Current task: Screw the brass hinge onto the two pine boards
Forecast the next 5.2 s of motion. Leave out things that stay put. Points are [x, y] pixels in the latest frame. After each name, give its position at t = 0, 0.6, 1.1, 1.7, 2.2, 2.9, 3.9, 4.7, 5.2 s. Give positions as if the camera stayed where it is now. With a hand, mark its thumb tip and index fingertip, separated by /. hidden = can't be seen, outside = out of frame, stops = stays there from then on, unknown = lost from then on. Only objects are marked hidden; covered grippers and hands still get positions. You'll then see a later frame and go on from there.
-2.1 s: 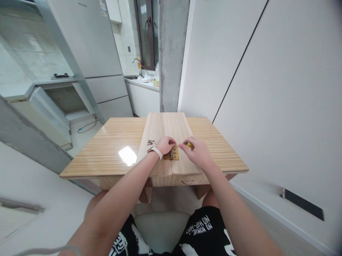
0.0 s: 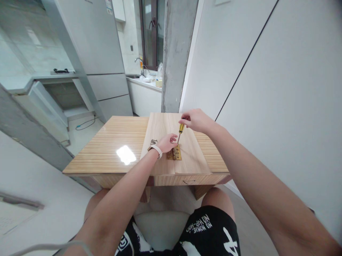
left hand: [177, 144]/[178, 138] [184, 130]/[184, 126] [184, 133]/[183, 129] [180, 132]/[184, 130] [185, 134]/[183, 128] [183, 134]/[184, 128] [184, 135]/[186, 130] [183, 134]/[186, 131] [185, 136]/[184, 129]
right hand: [179, 122]/[182, 124] [180, 122]/[183, 122] [179, 124]/[182, 126] [183, 124]/[178, 123] stops

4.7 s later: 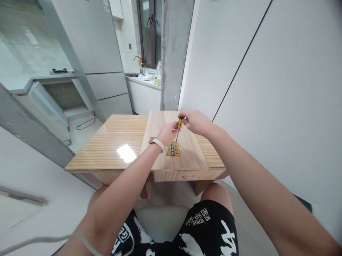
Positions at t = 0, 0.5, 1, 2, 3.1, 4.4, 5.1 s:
right hand: [183, 121]/[178, 119] [181, 120]/[185, 122] [179, 120]/[183, 120] [176, 120]/[184, 122] [179, 121]/[185, 123] [182, 121]/[186, 122] [177, 120]/[185, 122]

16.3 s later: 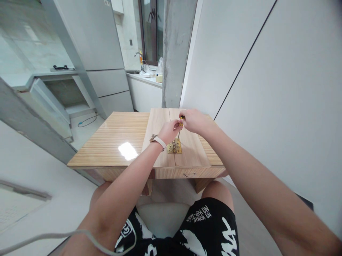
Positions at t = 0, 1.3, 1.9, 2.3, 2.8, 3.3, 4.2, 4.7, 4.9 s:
yellow and black screwdriver: [181, 127] [181, 127] [180, 128] [181, 128] [187, 123] [201, 141] [198, 143] stops
left hand: [183, 127]/[184, 125] [184, 127]/[183, 129] [184, 128]/[182, 129] [173, 126]/[173, 122] [157, 134]/[155, 134] [161, 133]/[161, 133] [169, 140]/[171, 141] stops
right hand: [181, 121]/[182, 121] [182, 123]/[179, 122] [182, 122]/[180, 122] [181, 121]/[181, 121] [189, 118]/[190, 111] [203, 138]/[205, 130] [200, 139]/[200, 131] [199, 139]/[199, 131] [197, 139]/[197, 131]

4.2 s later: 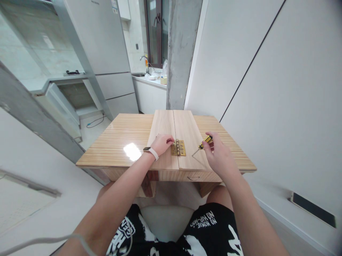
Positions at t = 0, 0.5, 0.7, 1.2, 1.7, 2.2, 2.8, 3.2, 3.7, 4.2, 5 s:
yellow and black screwdriver: [203, 146] [202, 145] [201, 145] [188, 130] [179, 131] [175, 128] stops
left hand: [173, 142]/[175, 143] [173, 142]/[175, 144] [173, 143]/[176, 145] [173, 145]/[175, 142] [172, 145]/[174, 143] [172, 145]/[174, 141] [177, 131]/[176, 128] [175, 132]/[176, 130] [176, 132]/[176, 129] stops
right hand: [204, 143]/[204, 134] [203, 142]/[203, 134] [201, 143]/[201, 134] [189, 127]/[190, 119] [179, 127]/[178, 121] [175, 122]/[171, 119] [170, 123]/[175, 122] [173, 124]/[170, 123] [170, 123]/[171, 120] [171, 121]/[174, 122] [173, 120]/[173, 121]

